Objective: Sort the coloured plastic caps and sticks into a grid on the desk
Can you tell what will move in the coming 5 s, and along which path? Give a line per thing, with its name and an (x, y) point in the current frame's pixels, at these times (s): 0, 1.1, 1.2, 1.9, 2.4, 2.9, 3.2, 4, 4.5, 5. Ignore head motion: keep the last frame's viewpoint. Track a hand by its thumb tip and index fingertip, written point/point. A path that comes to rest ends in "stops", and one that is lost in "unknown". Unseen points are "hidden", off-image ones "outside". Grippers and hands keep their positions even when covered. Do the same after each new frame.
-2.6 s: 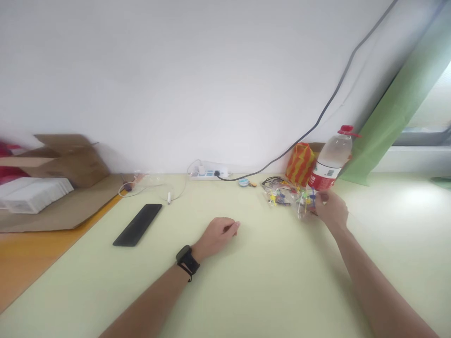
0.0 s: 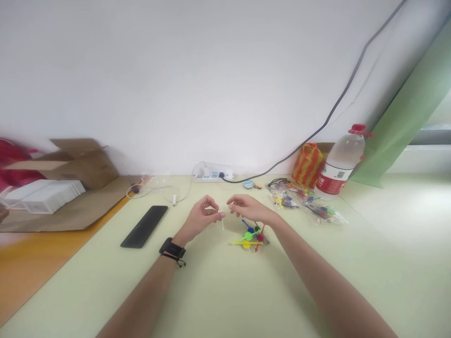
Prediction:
white plastic stick: (223, 221) (225, 210) (227, 207) (232, 214) stops
green plastic cap: (248, 236) (248, 236) (248, 236) (248, 236) (232, 211) (230, 213) (229, 214) (222, 209) stops
green plastic stick: (250, 236) (250, 236) (250, 236) (253, 236) (234, 215) (230, 220) (232, 222) hidden hidden hidden
yellow plastic cap: (246, 244) (246, 244) (246, 244) (246, 244) (246, 244) (246, 244) (246, 244) (245, 246) (236, 217) (225, 206)
yellow plastic stick: (245, 243) (245, 243) (245, 243) (245, 243) (245, 243) (245, 243) (245, 243) (244, 244) (235, 214) (228, 205)
left hand: (225, 214)/(216, 209) (225, 214)/(227, 212) (225, 215)/(225, 215) (215, 211)/(217, 208) (232, 214)/(230, 205) (229, 214)/(231, 211) (230, 217)/(230, 216) (222, 216)/(226, 211) (220, 212)/(224, 207) (225, 214)/(226, 214)
right hand: (230, 210)/(228, 210) (225, 210)/(224, 210) (227, 211)/(224, 210) (250, 234)/(246, 233) (230, 205)/(233, 206) (230, 214)/(229, 210) (231, 216)/(229, 214) (246, 250)/(248, 241) (239, 218)/(238, 216) (233, 209)/(228, 210)

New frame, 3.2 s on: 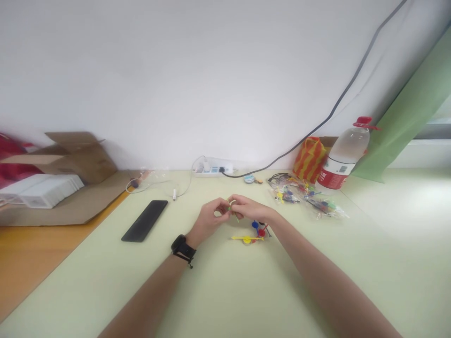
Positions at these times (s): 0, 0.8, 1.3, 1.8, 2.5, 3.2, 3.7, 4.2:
yellow plastic cap: (246, 239) (247, 240) (237, 211) (226, 201) (215, 208) stops
yellow plastic stick: (245, 238) (246, 238) (237, 209) (229, 200) (240, 207) stops
blue plastic cap: (255, 224) (255, 224) (255, 224) (255, 224) (256, 226) (229, 206) (226, 216) (221, 209)
blue plastic stick: (256, 228) (256, 228) (256, 228) (256, 228) (253, 221) (231, 206) (238, 202) (241, 203)
black plastic stick: (268, 230) (268, 230) (268, 230) (268, 230) (268, 230) (268, 230) (268, 230) (264, 219)
left hand: (231, 211)/(231, 211) (223, 210)/(227, 205) (221, 207)/(225, 201) (226, 209)/(227, 209) (218, 211)/(219, 206) (231, 209)/(232, 203) (227, 219)/(230, 217) (223, 212)/(227, 205)
right hand: (232, 211)/(230, 209) (247, 244)/(249, 235) (240, 213)/(239, 211) (234, 204)/(228, 204) (258, 232)/(259, 227) (231, 206)/(231, 206) (241, 207)/(238, 203) (272, 228)/(263, 227)

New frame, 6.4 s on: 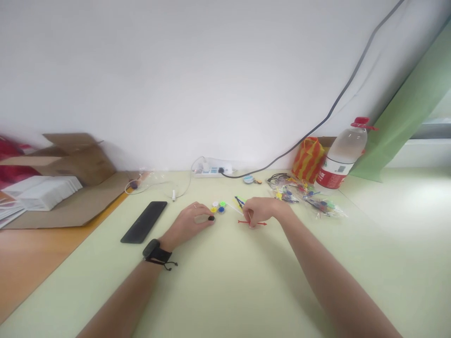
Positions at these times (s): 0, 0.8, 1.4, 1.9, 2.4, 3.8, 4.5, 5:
clear plastic bag: (284, 195) (284, 195) (284, 195) (284, 195) (284, 195) (284, 195) (283, 197) (273, 194)
green plastic stick: hidden hidden hidden (242, 200) (238, 204) (230, 215) stops
blue plastic stick: (240, 202) hidden hidden (241, 202) hidden (229, 218) stops
black plastic stick: (240, 204) hidden hidden (240, 205) (236, 211) (228, 211) stops
red plastic cap: (252, 223) (224, 214) (223, 221) hidden hidden (221, 215) stops
red plastic stick: (252, 223) (225, 216) (231, 203) (226, 214) stops
left hand: (213, 221)/(214, 218) (221, 220)/(225, 214) (221, 223)/(225, 222) (222, 226)/(226, 221) (223, 229)/(229, 222) (211, 219)/(213, 201) stops
right hand: (254, 228)/(251, 224) (224, 216)/(225, 216) (231, 206)/(229, 205) (245, 205)/(242, 200) (236, 210)/(233, 207) (246, 199)/(242, 196) (281, 196)/(287, 195) (281, 187)/(277, 183)

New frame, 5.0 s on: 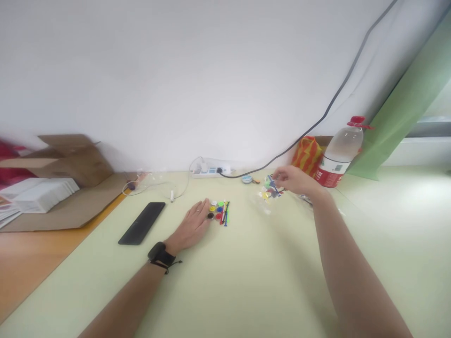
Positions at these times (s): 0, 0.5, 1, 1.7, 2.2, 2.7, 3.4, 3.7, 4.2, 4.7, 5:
clear plastic bag: (270, 193) (273, 186) (264, 192) (260, 186) (261, 173) hidden hidden hidden hidden hidden hidden
green plastic cap: hidden hidden hidden hidden (252, 208) (248, 200) (244, 188) (242, 183) (240, 186) hidden hidden
green plastic stick: hidden hidden hidden hidden hidden hidden hidden (242, 180) (241, 182) (246, 196) (256, 206)
left hand: (208, 218)/(210, 200) (227, 201)/(225, 178) (262, 190)/(262, 192) (255, 181)/(254, 184) (250, 176)/(250, 174) (247, 217)/(245, 210) (246, 204)/(245, 202) (245, 188)/(243, 190) (246, 193)/(241, 190) (246, 200)/(239, 198) (243, 210)/(239, 206)
right hand: (278, 187)/(274, 183) (274, 182)/(268, 180) (266, 188)/(264, 189) (262, 181)/(264, 182) (270, 167)/(271, 166) (280, 158)/(282, 151) (266, 221)/(262, 218) (243, 189)/(242, 190) (243, 188)/(240, 185) (248, 198)/(245, 197) (259, 209)/(256, 205)

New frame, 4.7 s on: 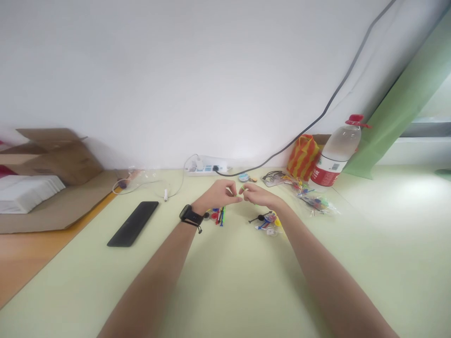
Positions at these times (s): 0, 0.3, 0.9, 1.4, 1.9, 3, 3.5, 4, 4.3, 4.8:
green plastic stick: (243, 195) (253, 206) (257, 209) stops
black plastic cap: (261, 217) (261, 217) (258, 205) (244, 189) (239, 203) stops
black plastic stick: (260, 217) (260, 217) (255, 203) (248, 190) (256, 203) stops
blue plastic cap: hidden hidden (269, 221) (269, 221) (269, 221) (241, 182) (241, 189) (240, 215) (233, 214) (233, 213)
blue plastic stick: (264, 224) (264, 224) (264, 224) (264, 224) (264, 224) (240, 178) (242, 185) (256, 203) stops
red plastic cap: hidden hidden hidden hidden hidden (259, 215) (259, 215) (259, 215) (258, 218) (253, 200)
red plastic stick: hidden hidden hidden hidden hidden (260, 216) (260, 216) (260, 216) (257, 218) (253, 199)
left hand: (243, 200)/(235, 198) (240, 210)/(235, 206) (238, 203)/(237, 198) (248, 196)/(246, 195) (242, 208)/(241, 207) (246, 194)/(240, 186) (242, 194)/(242, 192) (242, 221)/(243, 218) (236, 223)/(238, 214) (237, 213)/(237, 203)
right hand: (245, 198)/(242, 197) (256, 209)/(253, 204) (259, 210)/(258, 207) (247, 191)/(247, 193) (266, 211)/(265, 209) (239, 190)/(241, 181) (244, 193)/(240, 189) (259, 202)/(254, 198) (260, 218)/(262, 214) (248, 203)/(256, 199)

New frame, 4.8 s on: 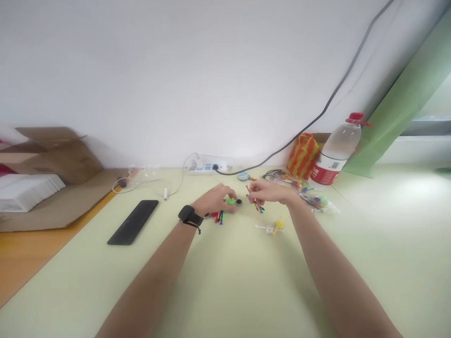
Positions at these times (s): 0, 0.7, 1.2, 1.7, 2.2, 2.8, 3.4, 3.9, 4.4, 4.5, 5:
red plastic cap: (252, 198) (243, 189) (243, 187) (244, 206) (241, 208) stops
red plastic stick: (252, 197) (244, 190) (245, 189) (249, 198) (252, 214) stops
white plastic cap: (270, 229) (270, 229) (270, 229) (270, 229) (271, 230) (257, 199) (247, 186) (240, 187) (239, 218) (238, 224) (229, 217)
white plastic stick: (268, 228) (268, 228) (268, 228) (268, 228) (268, 228) (258, 199) (249, 184) (242, 186) (251, 196) (253, 199) hidden
left hand: (236, 211)/(236, 201) (244, 193)/(245, 189) (244, 193)/(247, 189) (247, 213)/(247, 211) (242, 212)/(243, 206) (239, 212)/(240, 200) (249, 196)/(252, 185) (242, 193)/(242, 192) (242, 227)/(244, 225) (240, 228)/(240, 226) (232, 218)/(235, 204)
right hand: (248, 201)/(255, 197) (243, 192)/(243, 189) (247, 193)/(245, 188) (252, 204)/(248, 199) (272, 235)/(271, 226) (260, 214)/(259, 202) (241, 193)/(248, 183) (243, 191)/(242, 188) (253, 203)/(249, 200) (256, 204)/(254, 202) (281, 231)/(283, 223)

